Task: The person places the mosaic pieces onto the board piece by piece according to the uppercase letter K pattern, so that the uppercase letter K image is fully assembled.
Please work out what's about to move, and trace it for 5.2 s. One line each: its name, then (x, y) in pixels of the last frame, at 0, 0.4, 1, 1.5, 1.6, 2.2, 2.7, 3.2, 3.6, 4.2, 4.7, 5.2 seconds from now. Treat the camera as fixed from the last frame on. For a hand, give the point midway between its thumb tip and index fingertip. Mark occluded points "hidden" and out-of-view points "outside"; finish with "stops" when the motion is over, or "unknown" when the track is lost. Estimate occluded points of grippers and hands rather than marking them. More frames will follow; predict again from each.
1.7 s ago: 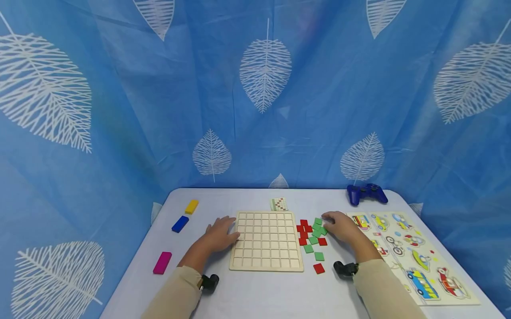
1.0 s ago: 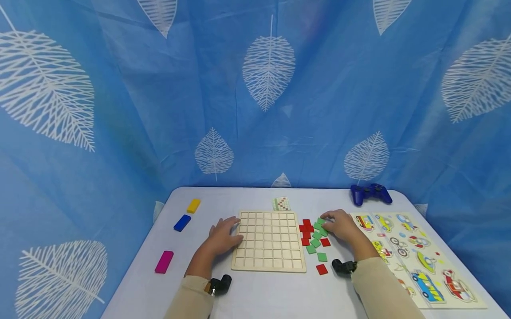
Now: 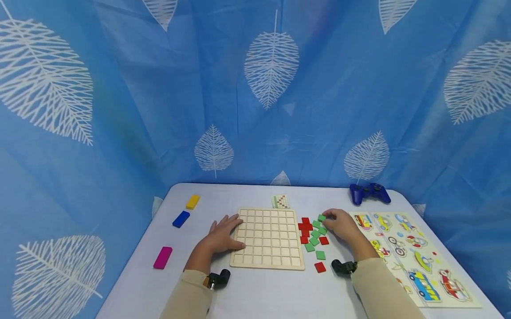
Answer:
green square mosaic tile: (322, 218) (318, 215) (297, 211) (281, 212) (279, 213) (261, 210) (253, 209) (252, 214) stops
right hand: (324, 220) (321, 217) (300, 212) (283, 213) (280, 214) (262, 211) (254, 211) (254, 214) (253, 214) (258, 216) (284, 219) (312, 223)

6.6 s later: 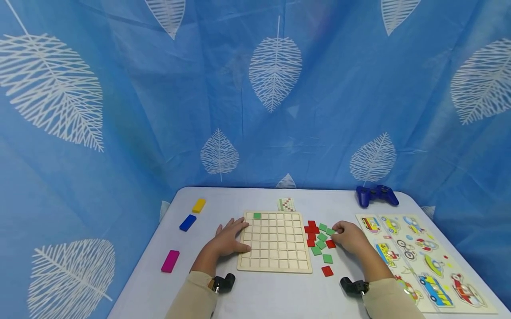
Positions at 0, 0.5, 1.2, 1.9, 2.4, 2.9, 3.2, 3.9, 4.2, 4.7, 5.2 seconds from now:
green square mosaic tile: (330, 231) (328, 229) (302, 219) (280, 221) (264, 221) (257, 221) stops
right hand: (335, 236) (331, 232) (305, 222) (283, 222) (267, 223) (260, 222) (260, 223) (261, 226) (261, 225) (271, 227) (304, 222)

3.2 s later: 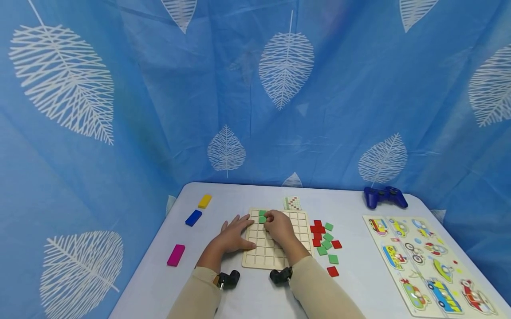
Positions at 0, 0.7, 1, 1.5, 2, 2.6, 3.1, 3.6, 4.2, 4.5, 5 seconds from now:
green square mosaic tile: (329, 226) (329, 226) (329, 226) (329, 226) (329, 226) (329, 226) (330, 226) (330, 226) (328, 222) (320, 220) (298, 221)
right hand: (266, 221) (267, 224) (266, 224) (277, 226) (311, 222) (331, 226) (331, 228) (331, 229) (329, 225) (319, 221) (299, 222)

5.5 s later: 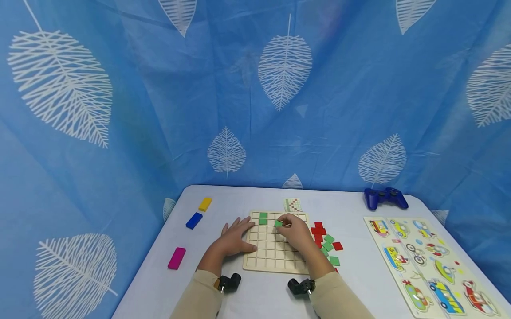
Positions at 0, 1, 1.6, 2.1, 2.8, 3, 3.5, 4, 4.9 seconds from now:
green square mosaic tile: (279, 224) (263, 227) stops
right hand: (278, 226) (263, 230) (264, 229) (271, 228) (311, 230) (321, 232) (337, 239) stops

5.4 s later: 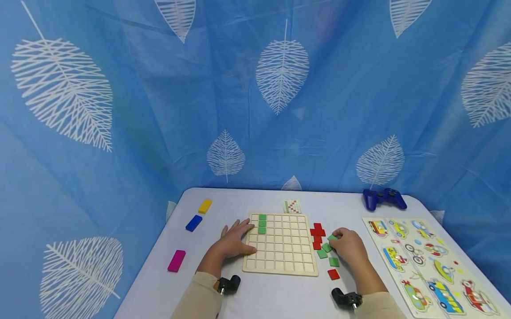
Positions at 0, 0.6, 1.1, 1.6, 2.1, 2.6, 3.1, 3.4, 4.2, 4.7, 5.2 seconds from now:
green square mosaic tile: (332, 238) (320, 233) (286, 233) (263, 235) stops
right hand: (335, 241) (320, 235) (287, 234) (265, 238) (263, 240) (263, 240) (263, 240) (263, 241) (296, 246) (326, 248) (330, 248)

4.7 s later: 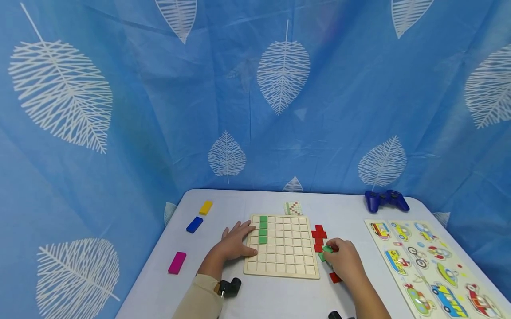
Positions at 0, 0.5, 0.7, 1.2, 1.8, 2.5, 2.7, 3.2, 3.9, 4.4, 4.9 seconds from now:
green square mosaic tile: (327, 249) (327, 249) (327, 249) (328, 251) (331, 252) (322, 246) (316, 245) (295, 245) (268, 245) (264, 248) (263, 248)
right hand: (327, 250) (332, 251) (332, 252) (333, 253) (333, 256) (324, 249) (317, 248) (296, 247) (269, 250) (265, 252) (265, 251)

